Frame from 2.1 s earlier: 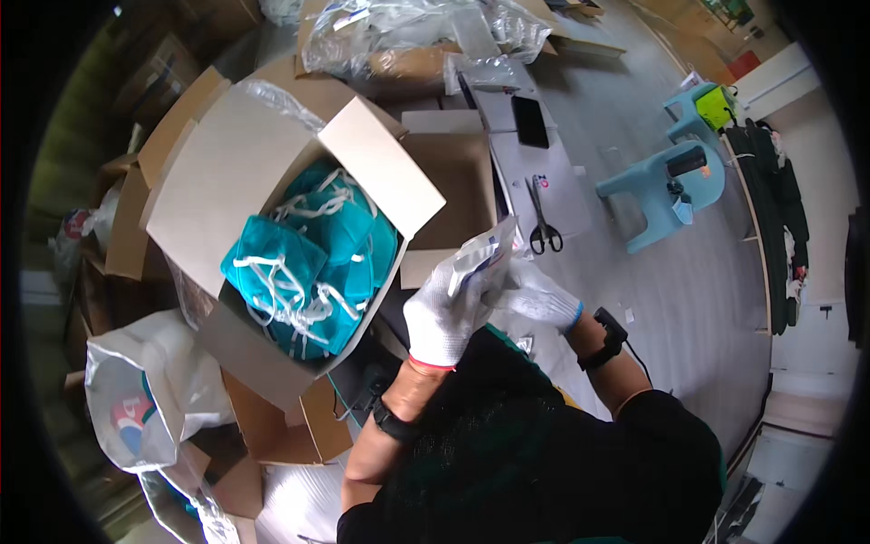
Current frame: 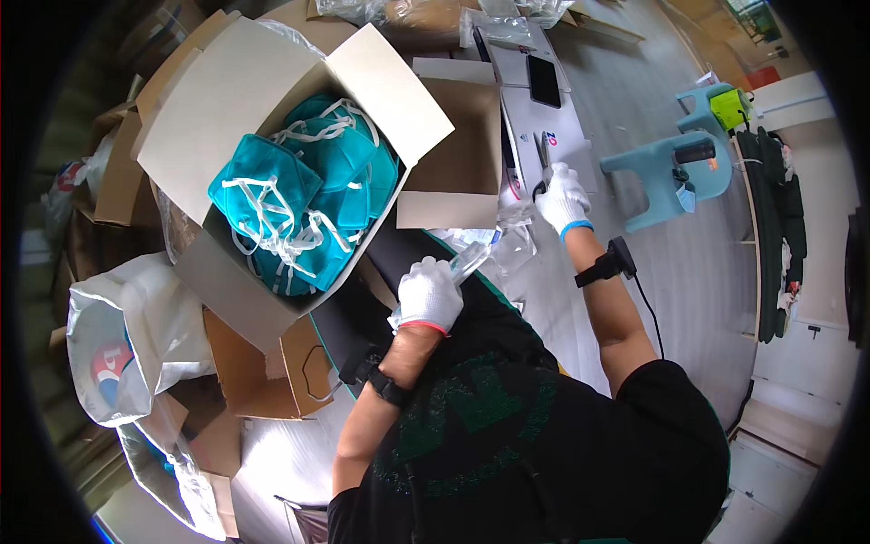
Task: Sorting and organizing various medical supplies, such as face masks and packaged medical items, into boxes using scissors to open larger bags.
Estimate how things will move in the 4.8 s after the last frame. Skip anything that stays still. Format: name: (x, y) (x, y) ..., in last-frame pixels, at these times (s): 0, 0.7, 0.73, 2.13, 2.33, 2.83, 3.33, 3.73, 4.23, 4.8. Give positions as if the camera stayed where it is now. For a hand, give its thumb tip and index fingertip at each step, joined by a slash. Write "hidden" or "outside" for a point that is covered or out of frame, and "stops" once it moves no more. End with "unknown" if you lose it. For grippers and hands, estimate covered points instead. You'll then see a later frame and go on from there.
black-handled scissors: (545, 166) (491, 290) (485, 287) (538, 171) (547, 168) stops
bunch of white mask packets: (459, 268) (428, 270) (430, 270) (429, 278) (444, 288) (408, 190) (376, 219) (336, 185) (282, 124) (345, 40)
left hand: (451, 278)/(443, 279) (438, 271)/(433, 269) (442, 272)/(437, 270) (430, 282)/(413, 284) (450, 279)/(434, 271) (408, 198)/(390, 220) (264, 198)/(293, 203) (285, 172)/(317, 159) (245, 229)/(307, 220) (330, 159)/(236, 155)
right hand: (543, 190)/(558, 171) (498, 306)/(491, 303) (494, 301)/(485, 299) (524, 169)/(525, 150) (445, 251)/(430, 233) (361, 94)/(353, 106) (427, 37)/(417, 48) (389, 176)/(321, 153) (354, 53)/(330, 54) outside

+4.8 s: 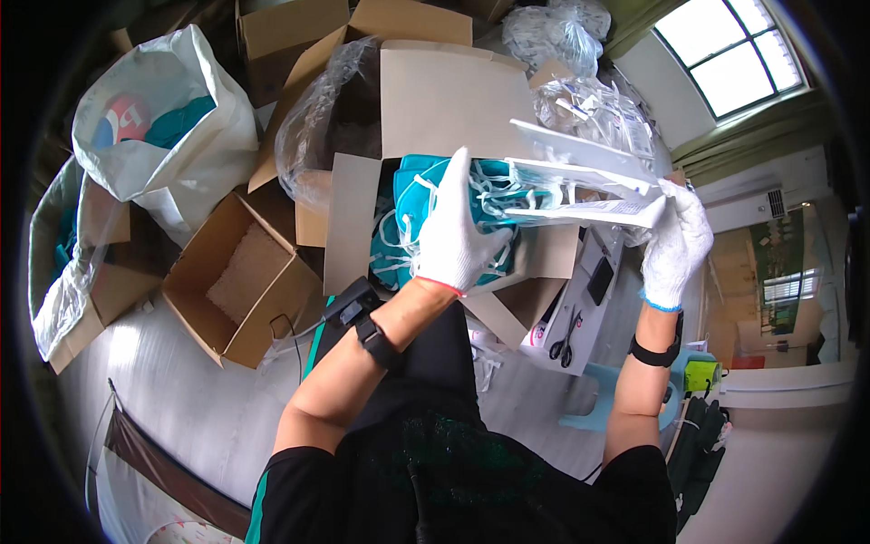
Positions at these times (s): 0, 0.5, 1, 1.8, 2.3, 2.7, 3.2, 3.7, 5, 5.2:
bunch of white mask packets: (585, 184) (664, 185) (602, 181) hidden hidden hidden hidden hidden hidden hidden
open box of teal masks: (442, 218) (442, 218) (442, 218) (462, 218) (611, 326) (607, 427) (549, 430) (503, 399) (561, 397) (561, 397)
left hand: (502, 227)/(461, 155) (476, 197)/(459, 150) (336, 235)/(302, 182) (355, 249)/(362, 235) (590, 278)/(578, 232) (485, 283)/(480, 280) (465, 312)/(463, 309) (465, 333)/(462, 332) (535, 360)/(537, 355) (524, 345)/(526, 342)
right hand: (662, 198)/(659, 185) (684, 225)/(675, 221) (620, 203)/(625, 204) (514, 241)/(522, 251) (631, 400)/(627, 394) (578, 481)/(579, 478) (519, 465)/(518, 464) (461, 414)/(455, 416) (550, 343)/(562, 343) (558, 335)/(567, 334)

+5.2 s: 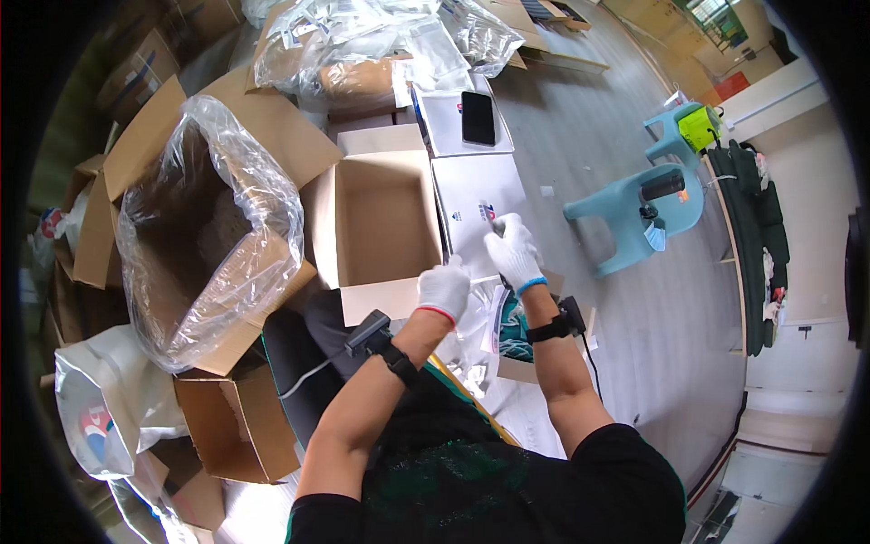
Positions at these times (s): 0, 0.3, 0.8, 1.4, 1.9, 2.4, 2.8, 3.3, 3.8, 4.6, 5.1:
black-handled scissors: (496, 228) (480, 214) (465, 215) (460, 220) (477, 195) (608, 173) (598, 235) (594, 224) (591, 214) (566, 260) (568, 256)
white box of packaged masks: (478, 207) (488, 204) (486, 206) (493, 204) (488, 221) (500, 215) (490, 217) (484, 220) (491, 216) (486, 219) (488, 223)
left hand: (461, 284)/(461, 278) (454, 280)/(456, 274) (456, 279)/(460, 274) (449, 273)/(448, 257) (451, 275)/(464, 250) (464, 281)/(465, 243) (464, 286)/(456, 236) (469, 284)/(460, 244) (468, 274)/(461, 249) (478, 278)/(486, 270) (479, 290)/(477, 282)
right hand: (490, 241)/(503, 229) (459, 237)/(479, 223) (452, 230)/(472, 221) (457, 239)/(486, 215) (492, 207)/(504, 191) (608, 182)/(621, 173) (566, 194)/(557, 192) (543, 247)/(543, 251) (588, 212)/(592, 206) (521, 233)/(531, 235) (524, 280)/(535, 234)

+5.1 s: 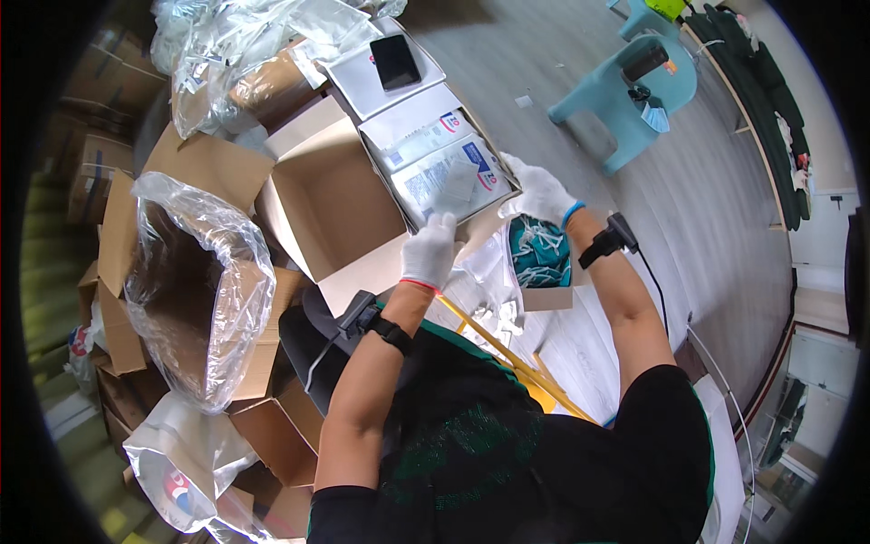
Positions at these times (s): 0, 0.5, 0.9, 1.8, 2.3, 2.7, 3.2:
black-handled scissors: (535, 171) (531, 168) (494, 180) (440, 130) (427, 119) (416, 111) (404, 102)
white box of packaged masks: (438, 166) (439, 165) (462, 196) (457, 197) (471, 200) (464, 198) (444, 157)
left hand: (457, 239)/(451, 231) (456, 234)/(458, 233) (488, 273)/(488, 273) (495, 277)/(494, 277) (497, 276)/(496, 277) (495, 272)/(495, 274) (474, 226)/(475, 228)
right hand: (504, 210)/(501, 156) (517, 171)/(519, 155) (465, 190)/(447, 170) (436, 137)/(443, 127) (409, 122)/(416, 122) (430, 144)/(436, 141) (408, 108)/(408, 103)

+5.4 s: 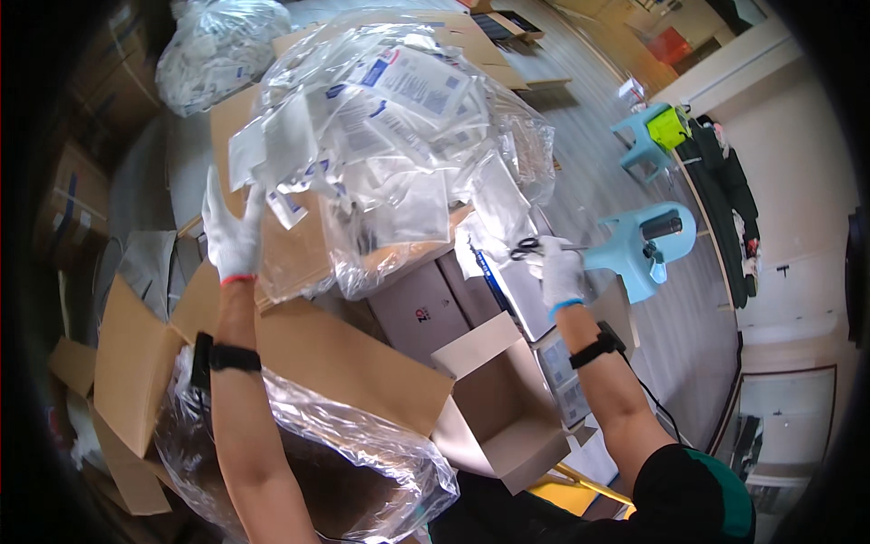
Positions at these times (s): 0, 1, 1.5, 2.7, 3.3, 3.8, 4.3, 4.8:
black-handled scissors: (541, 249) hidden hidden (550, 160) (552, 273) (503, 262) (443, 136) hidden
clear plastic liner bag holding empty wrappers: (394, 150) (394, 150) (394, 150) (394, 150) (394, 150) (408, 162) (412, 177) (387, 178)
empty translucent mask wrapper: (499, 201) (499, 201) (499, 201) (499, 201) (511, 229) (469, 142) hidden hidden
empty translucent mask wrapper: (258, 150) (258, 150) (258, 150) (373, 113) (370, 95) (370, 95) hidden hidden
left hand: (267, 184)/(215, 165) (386, 243)/(374, 231) (399, 217)/(388, 207) (362, 164)/(353, 114) (478, 236)/(479, 239) (301, 148)/(275, 135) (239, 183)/(231, 182) (343, 210)/(325, 170)
right hand: (548, 231)/(541, 234) (440, 194)/(428, 178) (437, 182)/(428, 167) (557, 151)/(547, 150) (560, 265)/(554, 265) (509, 260)/(506, 250) (453, 152)/(448, 139) (388, 153)/(384, 151)

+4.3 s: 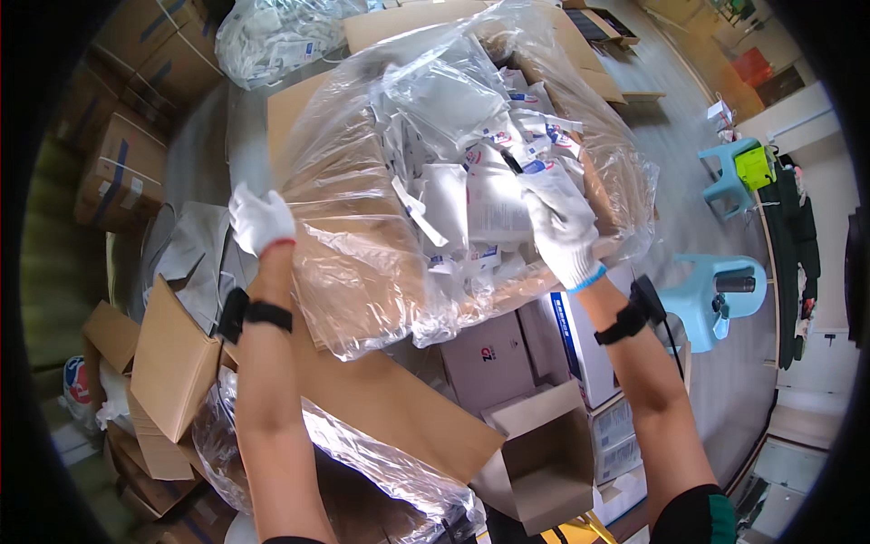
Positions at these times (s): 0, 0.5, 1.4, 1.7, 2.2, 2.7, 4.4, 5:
black-handled scissors: (518, 170) hidden hidden (399, 120) (416, 127) (436, 137) (619, 315) hidden
clear plastic liner bag holding empty wrappers: (462, 184) (434, 183) (434, 183) (434, 183) (434, 183) (434, 183) (434, 183) hidden
left hand: (261, 195)/(251, 193) (386, 243)/(364, 193) (388, 244)/(368, 197) (386, 246)/(367, 199) (386, 246)/(366, 197) (379, 241)/(364, 196) (374, 230)/(347, 199) outside/(504, 542)
right hand: (528, 192)/(524, 175) (439, 163)/(434, 160) (414, 216)/(416, 215) (414, 141)/(415, 139) (441, 195)/(445, 193) (438, 130)/(437, 133) (624, 267)/(625, 284) (576, 523)/(580, 526)

